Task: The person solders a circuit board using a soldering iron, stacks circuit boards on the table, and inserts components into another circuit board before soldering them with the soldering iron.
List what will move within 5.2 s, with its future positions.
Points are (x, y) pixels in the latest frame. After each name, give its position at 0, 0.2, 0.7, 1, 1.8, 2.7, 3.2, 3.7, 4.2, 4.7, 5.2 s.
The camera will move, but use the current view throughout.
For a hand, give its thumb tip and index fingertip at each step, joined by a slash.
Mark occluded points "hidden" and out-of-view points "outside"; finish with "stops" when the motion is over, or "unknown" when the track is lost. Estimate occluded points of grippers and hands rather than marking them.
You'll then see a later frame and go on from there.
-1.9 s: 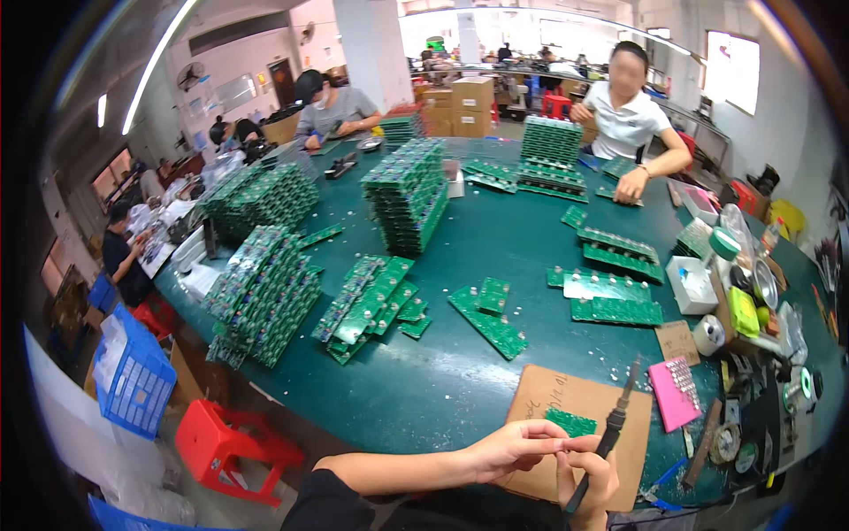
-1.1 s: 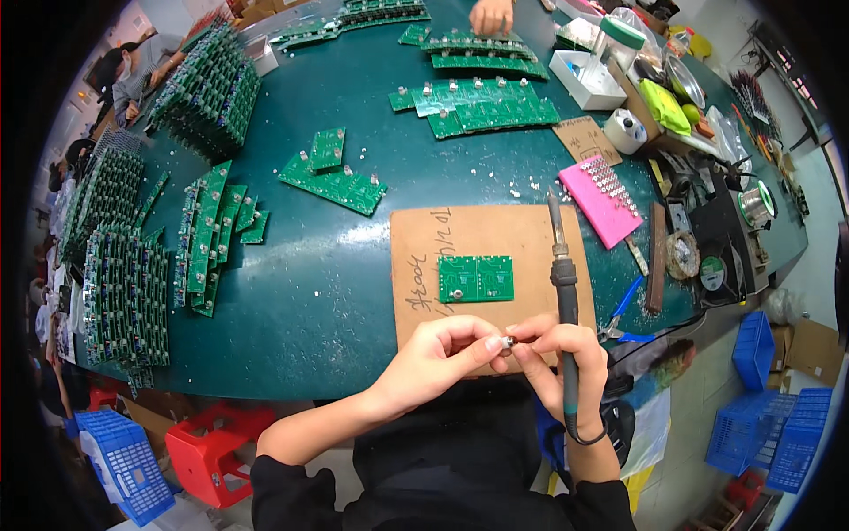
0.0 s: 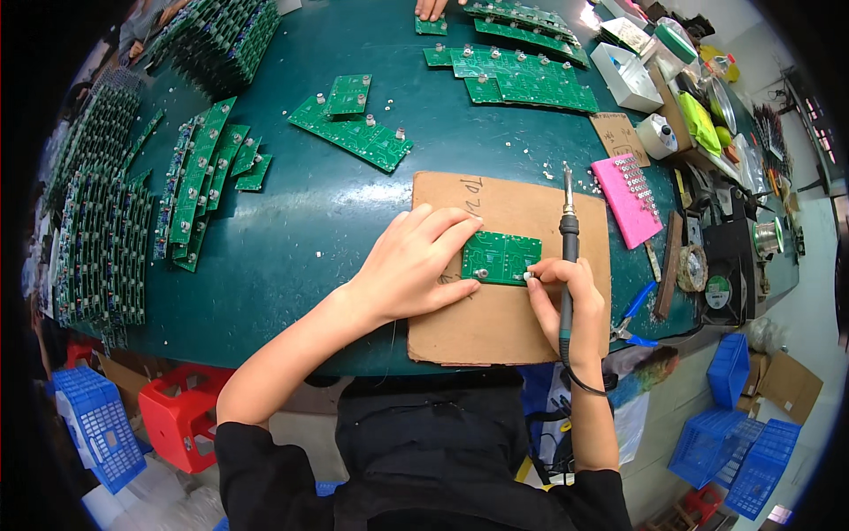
soldering iron: (569, 252) (567, 248) (546, 254) (595, 272) (587, 272) (584, 245) (541, 253) (529, 283) (539, 271) (536, 259) (537, 257)
small green circuit board: (501, 259) (499, 255) (501, 262) (490, 246) (516, 267) (508, 258) (494, 286) (491, 300) (490, 300) (498, 299) (502, 301)
small metal component: (528, 276) (524, 271) (513, 264) (507, 260) (533, 290) (525, 270) hidden hidden hidden hidden hidden
left hand: (467, 284)/(478, 220) (467, 280)/(478, 222) (470, 284)/(477, 232) (458, 274)/(463, 221) (459, 286)/(473, 230) (468, 273)/(462, 244) (440, 274)/(456, 272) (435, 305)/(458, 288) (435, 296)/(462, 285) (456, 267)/(473, 263) (476, 276)/(487, 268)
right hand: (537, 280)/(545, 273) (535, 279)/(543, 270) (523, 296)/(527, 284) (554, 306)/(571, 304) (547, 288)/(571, 275) (528, 278)/(563, 263) (523, 294)/(528, 282) (532, 323)/(525, 318) (509, 325)/(522, 302) stops

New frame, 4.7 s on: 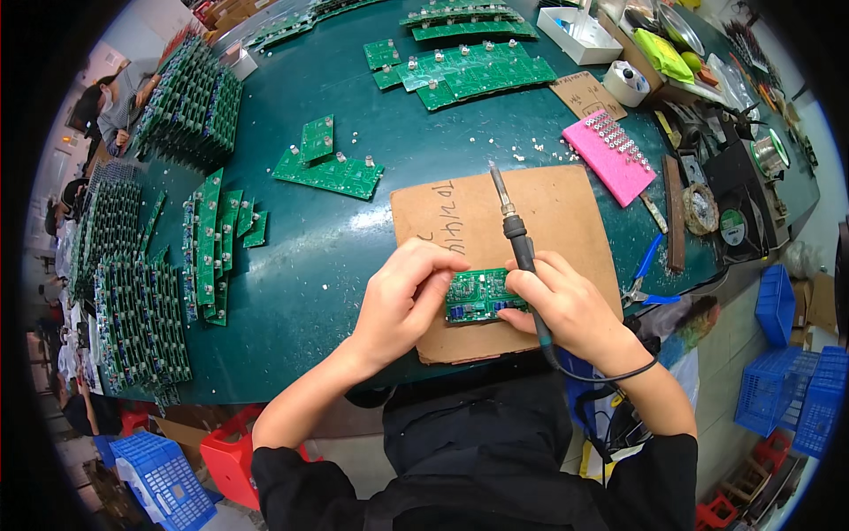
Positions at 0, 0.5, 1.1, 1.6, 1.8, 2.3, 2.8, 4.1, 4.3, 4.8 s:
soldering iron: (520, 247) (521, 244) (523, 244) (592, 264) (581, 326) (564, 334) (564, 338) (552, 343) (549, 341) (546, 271)
small green circuit board: (484, 295) (489, 296) (503, 290) stops
left hand: (441, 274)/(456, 266) (463, 277)/(471, 267) (481, 293)/(483, 288) (481, 290)/(485, 287) (482, 290)/(486, 286) (485, 291)/(486, 283) (484, 290)/(485, 283) (483, 288)/(484, 281) (485, 286)/(486, 280) (479, 295)/(486, 280)
right hand: (511, 313)/(513, 286) (512, 314)/(516, 285) (513, 313)/(512, 281) (569, 316)/(572, 274) (585, 342)/(581, 313) (568, 348)/(562, 322) (571, 353)/(565, 328) (550, 355)/(551, 331) (546, 357)/(545, 331) (514, 321)/(529, 303)

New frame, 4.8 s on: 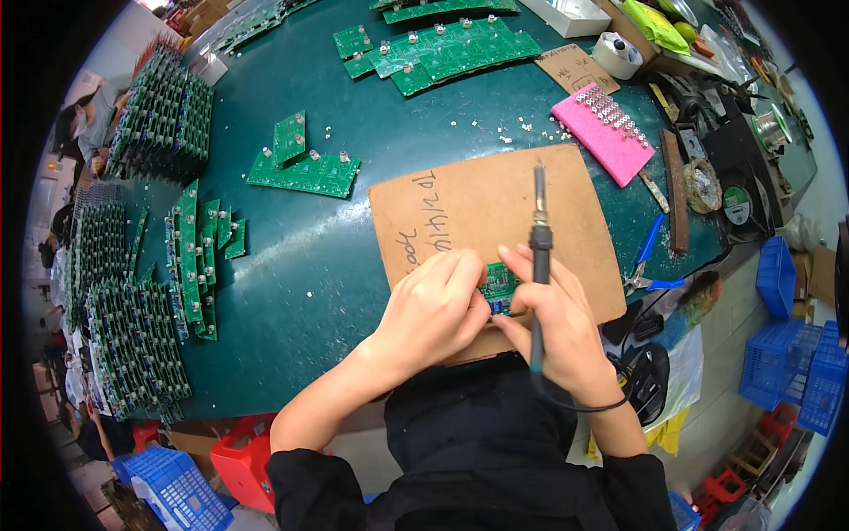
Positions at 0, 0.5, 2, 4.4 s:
soldering iron: (540, 263) (515, 253) (522, 337) (575, 320)
small green circuit board: (496, 289) (472, 293) (486, 279) (484, 281)
left hand: (469, 291)/(475, 275) (433, 278)/(440, 266) (440, 289)/(437, 285) (459, 305)/(454, 266)
right hand: (508, 318)/(523, 299) (500, 319)/(504, 290) (529, 350)/(520, 322) (577, 339)/(568, 301)

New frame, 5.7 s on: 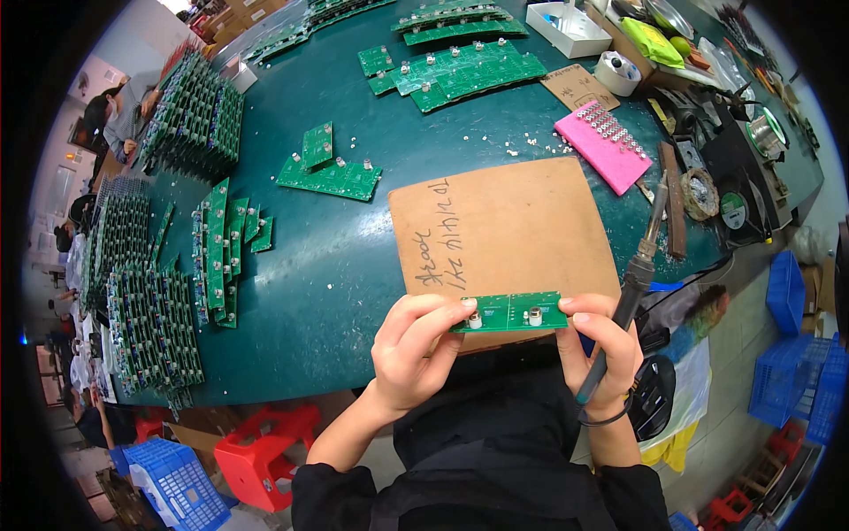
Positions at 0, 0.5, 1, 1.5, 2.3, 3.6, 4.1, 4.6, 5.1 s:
soldering iron: (631, 292) (626, 318) (528, 355) (516, 345) (649, 230) (683, 269) (677, 264) (553, 239) (566, 222)
small green circuit board: (512, 312) (498, 321) (479, 273) (484, 268) (434, 243) (260, 185) stops
small green circuit board: (317, 145) (317, 145) (317, 145) (317, 145) (317, 145) (325, 139) (341, 120) (490, 279) (481, 256)
small metal component: (535, 316) (511, 325) hidden hidden hidden hidden hidden hidden hidden
left hand: (452, 326)/(466, 303) (445, 325)/(455, 299) (440, 289)/(442, 267) (445, 286)/(447, 264) (392, 267)/(389, 245) (342, 140)/(300, 137) (350, 137)/(321, 118) (483, 303)/(495, 236) (466, 284)/(456, 254)
right hand: (559, 319)/(578, 312) (544, 340)/(552, 340) (538, 374)/(534, 341) (521, 364)/(510, 336) (654, 250)/(656, 218) (679, 276)/(675, 239) (656, 278)/(647, 258) (515, 265)/(535, 249) (526, 248)/(548, 234)

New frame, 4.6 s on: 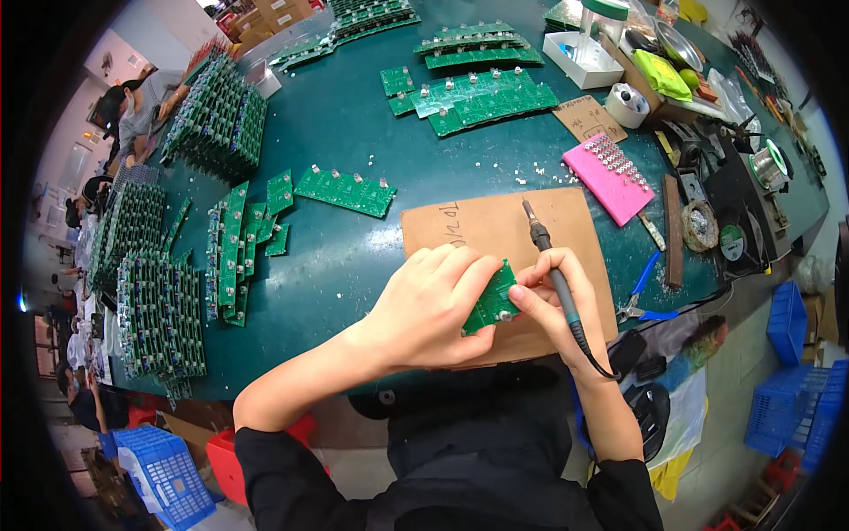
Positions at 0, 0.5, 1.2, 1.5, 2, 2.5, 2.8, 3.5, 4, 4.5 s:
soldering iron: (552, 265) (565, 251) (562, 247) (557, 239) (558, 241) (525, 245) (517, 260) (520, 261) (518, 255) (527, 257)
small green circuit board: (491, 300) (484, 278) (478, 266) (483, 265) (486, 262) (488, 295) (487, 299) (487, 303) (490, 302) (506, 301)
left hand: (483, 322)/(498, 260) (468, 303)/(462, 274) (463, 297)/(454, 274) (465, 295)/(458, 276) (473, 294)/(466, 276) (443, 284)/(460, 282) (439, 303)/(459, 289) (430, 296)/(439, 274) (475, 291)/(474, 280) (487, 299)/(491, 290)
right hand: (515, 288)/(535, 275) (526, 273)/(548, 261) (513, 286)/(535, 255) (519, 278)/(535, 244) (516, 281)/(531, 239) (524, 285)/(509, 264) (528, 302)/(512, 285) (526, 321)/(511, 286) (527, 320)/(508, 279) (531, 318)/(515, 277)

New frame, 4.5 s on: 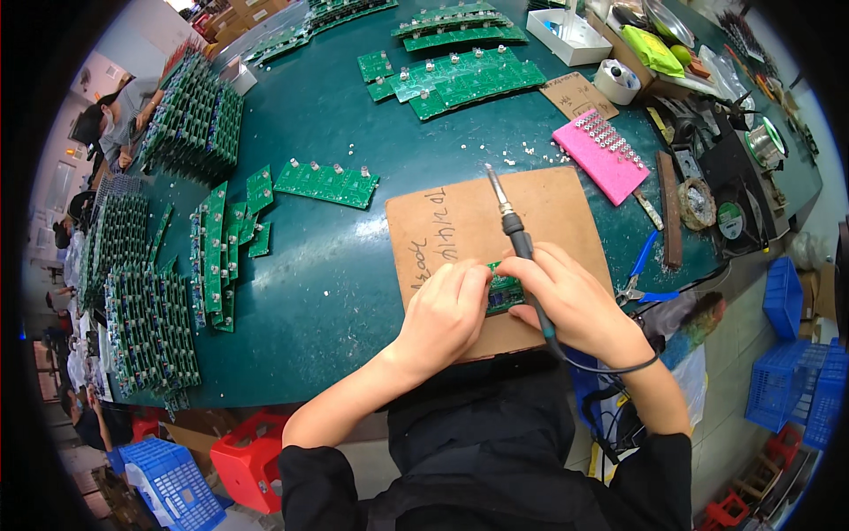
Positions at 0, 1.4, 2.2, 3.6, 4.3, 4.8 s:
soldering iron: (519, 242) (552, 336) (555, 323) (611, 268) (515, 344) (509, 335)
left hand: (479, 288)/(483, 278) (477, 278)/(474, 271) (480, 277)/(479, 270) (475, 291)/(478, 281) (441, 292)/(439, 287) (444, 282)/(440, 279)
right hand: (526, 306)/(507, 264) (542, 335)/(536, 314) (556, 328)/(547, 312) (600, 288)/(609, 262) (513, 353)/(514, 338) (506, 346)/(505, 330)

